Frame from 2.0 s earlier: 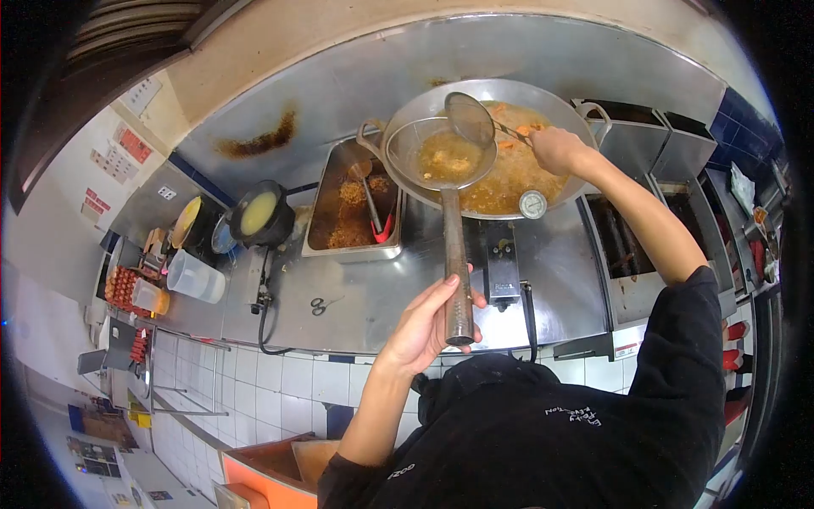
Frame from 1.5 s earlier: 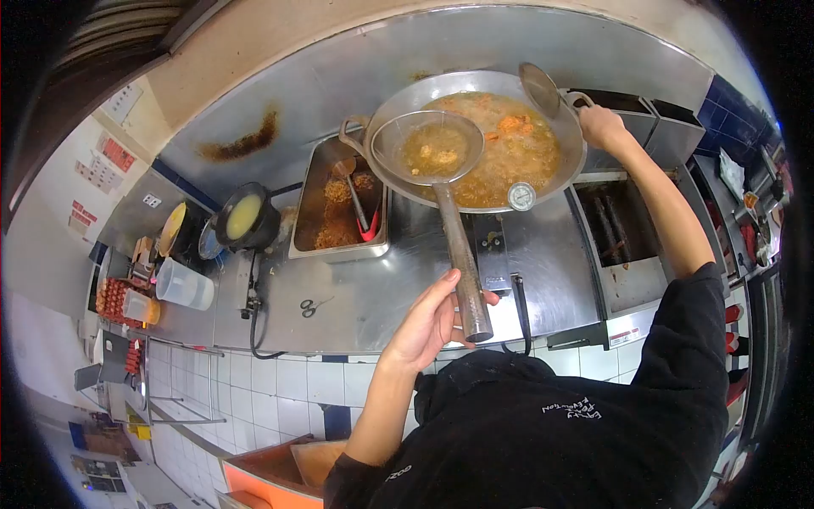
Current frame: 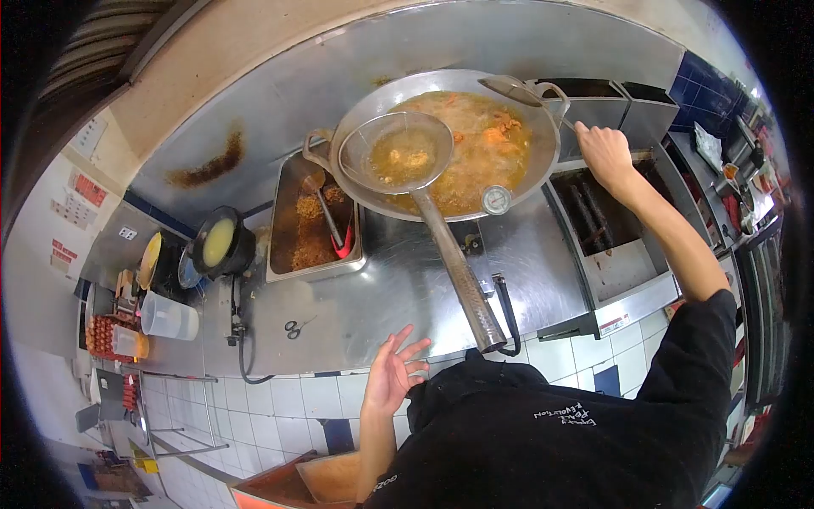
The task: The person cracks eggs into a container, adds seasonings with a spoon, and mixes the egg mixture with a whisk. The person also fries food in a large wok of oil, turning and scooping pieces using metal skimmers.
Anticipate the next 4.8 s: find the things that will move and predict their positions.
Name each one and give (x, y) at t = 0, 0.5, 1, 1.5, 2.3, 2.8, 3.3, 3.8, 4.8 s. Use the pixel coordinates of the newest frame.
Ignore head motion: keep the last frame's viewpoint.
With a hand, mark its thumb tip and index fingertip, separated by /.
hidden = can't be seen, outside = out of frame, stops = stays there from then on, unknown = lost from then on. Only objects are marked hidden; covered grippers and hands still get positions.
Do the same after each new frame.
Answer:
small metal skimmer: (516, 93) (508, 92) (485, 67) (204, 240) hidden hidden hidden hidden hidden
red egg tray of empty shells: hidden hidden hidden hidden (92, 335) (92, 335) (92, 335) (92, 335) (88, 370)
left hand: (388, 336)/(411, 326) (362, 354)/(376, 346) (380, 445)/(382, 446) (323, 438)/(323, 435) (232, 460)/(234, 461) (202, 460)/(207, 461) (115, 380)/(116, 378) (88, 354)/(90, 354) (88, 387)/(87, 385)
right hand: (589, 138)/(589, 134) (580, 137)/(582, 133) (567, 127)/(553, 132) (248, 306)/(248, 302) (181, 357)/(185, 361) (149, 363)/(151, 365) (110, 346)/(111, 346) (93, 331)/(95, 331) (86, 349)/(87, 349)

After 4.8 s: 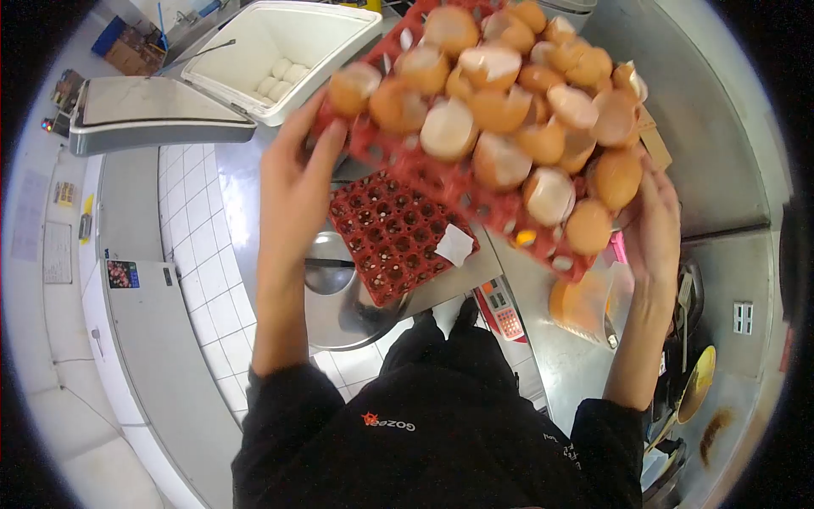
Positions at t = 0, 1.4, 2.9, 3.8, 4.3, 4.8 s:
red egg tray of empty shells: (490, 127) (407, 218) (415, 221) stops
brown egg: hidden (567, 121) (664, 354) (654, 317) stops
left hand: (339, 127)/(330, 91) (381, 299)/(360, 272) (636, 325)/(653, 311) (647, 323)/(663, 310) (646, 319)/(664, 304) (644, 312)/(663, 303)
right hand: (638, 161)/(620, 144) (520, 168)/(526, 157) (659, 358)/(672, 343) (650, 328)/(659, 307) stops

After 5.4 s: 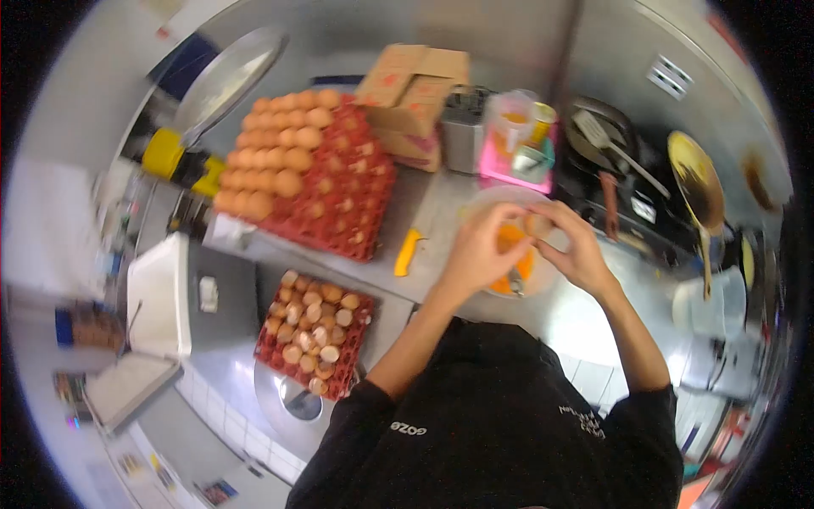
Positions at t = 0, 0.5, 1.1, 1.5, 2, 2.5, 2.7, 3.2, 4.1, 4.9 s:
brown egg: (537, 225) (319, 176) (291, 198) (278, 209) stops
brown egg: (258, 206) (258, 206) (246, 196) (237, 189) (556, 183) (577, 248) (576, 248) (536, 234) (502, 225) (251, 187)
brown egg: (242, 204) (242, 204) (240, 203) (239, 203) (257, 255) (500, 256) (510, 258) (509, 245) (488, 242) (311, 275)
left hand: (522, 237)/(517, 205) (309, 234)/(288, 223) (236, 221)/(226, 192) (242, 218)/(233, 198) (256, 261)/(248, 233) (527, 256)/(525, 238) (532, 256)/(534, 235) (535, 246)/(539, 215) (504, 244)/(512, 213) (282, 268)/(296, 246)
right hand: (540, 246)/(533, 207) (319, 199)/(304, 159) (254, 213)/(246, 194) (235, 204)/(233, 178) (554, 188)/(543, 173) (570, 259)/(572, 236) (570, 258)/(572, 233) (539, 240)/(529, 220) (565, 232)/(554, 199) (238, 210)/(238, 174)

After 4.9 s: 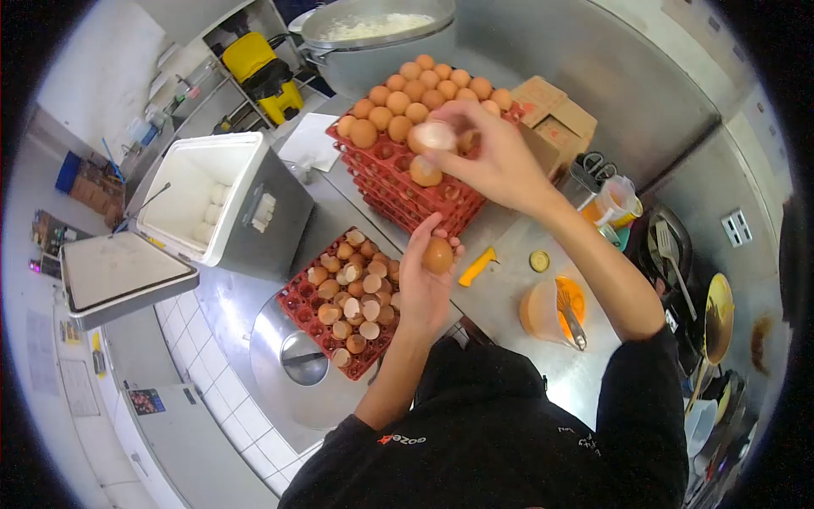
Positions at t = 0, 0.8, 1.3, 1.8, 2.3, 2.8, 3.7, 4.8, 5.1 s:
brown egg: (432, 137) (401, 151) stops
brown egg: (438, 255) (626, 283) (627, 326) (609, 299) (596, 293) (594, 295) (611, 295) hidden hidden
brown egg: (364, 132) (364, 132) (364, 132) (364, 132) (364, 132) (364, 132) (364, 132) (352, 122) (348, 119)
brown egg: (347, 126) hidden hidden hidden hidden hidden hidden (337, 122) (327, 123)
left hand: (420, 234)/(436, 218) (593, 290)/(589, 250) (602, 317)/(615, 293) (607, 307)/(623, 288) (600, 306)/(613, 288) (600, 306)/(612, 288) (611, 297)/(612, 285) (340, 131)/(336, 107) (346, 132)/(344, 115)
right hand: (432, 155)/(442, 118) (631, 290)/(630, 270) (626, 336)/(638, 317) (618, 307)/(608, 293) (606, 306)/(601, 284) (605, 308)/(600, 290) (606, 312)/(624, 281) (356, 139)/(353, 116) (352, 126)/(362, 104)

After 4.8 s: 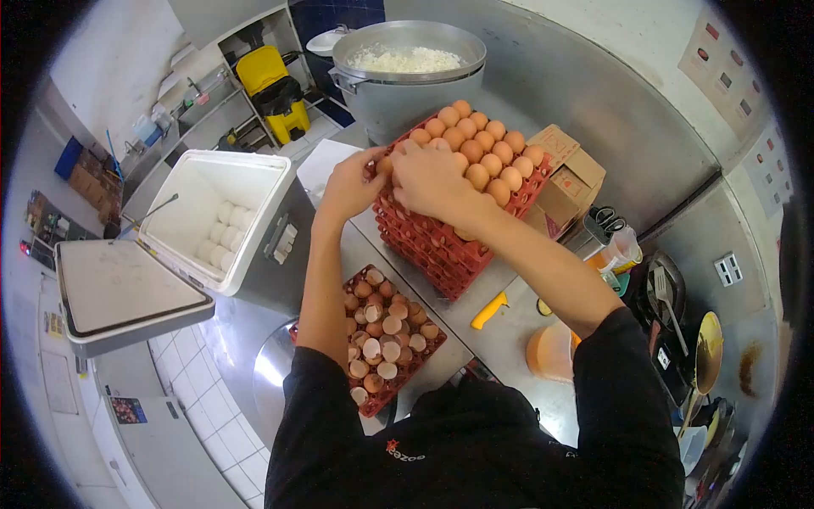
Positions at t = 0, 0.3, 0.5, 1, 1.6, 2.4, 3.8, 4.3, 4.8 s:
brown egg: (396, 164) (394, 162) (493, 147) (646, 347) (633, 352) (616, 337) (611, 309) (404, 161) (402, 176)
brown egg: (385, 164) (374, 165) (385, 162) (519, 284) (625, 356) (610, 348) (578, 311) (478, 323) (522, 308)
left hand: (382, 171)/(378, 146) (388, 174)/(386, 155) (390, 164)/(384, 153) (506, 267)/(527, 260) (633, 360)/(648, 343) (619, 347)/(627, 328) (604, 306)/(601, 296) (478, 300)/(489, 294) (505, 291)/(523, 270)
right hand: (400, 184)/(400, 160) (399, 170)/(412, 149) (511, 123)/(485, 125) (647, 352)/(649, 338) (632, 355)/(627, 347) (625, 352)/(624, 336) (614, 328)/(624, 295) (411, 174)/(398, 140) (526, 307)/(526, 286)

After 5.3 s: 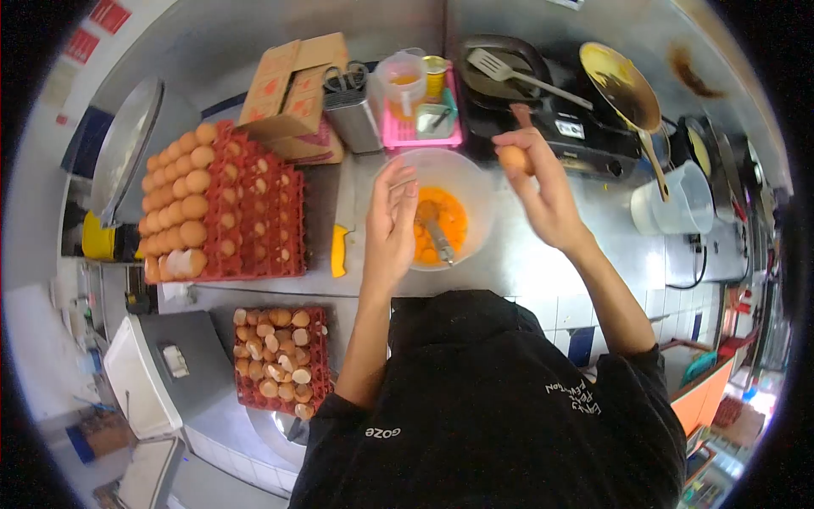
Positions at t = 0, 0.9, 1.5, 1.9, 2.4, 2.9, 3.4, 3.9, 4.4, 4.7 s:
brown egg: (513, 160) (438, 186) (428, 193) (421, 189) (120, 261) (136, 286) (137, 284) (115, 303) hidden hidden
brown egg: hidden hidden hidden hidden hidden hidden hidden (276, 131) (483, 193) (493, 189)
left hand: (411, 186)/(403, 162) (436, 200)/(425, 169) (425, 206)/(420, 178) (427, 209)/(410, 175) (227, 304)/(202, 298) (140, 291)/(130, 283) (145, 286)/(132, 277) (213, 298)/(195, 284) (438, 212)/(436, 187) (448, 219)/(447, 196)
right hand: (507, 171)/(499, 141) (434, 196)/(433, 193) (437, 199)/(422, 187) (419, 202)/(406, 182) (127, 272)/(118, 249) (137, 262)/(136, 253) (141, 257)/(136, 244) (275, 116)/(257, 125) (484, 211)/(475, 188) (492, 206)/(485, 181)

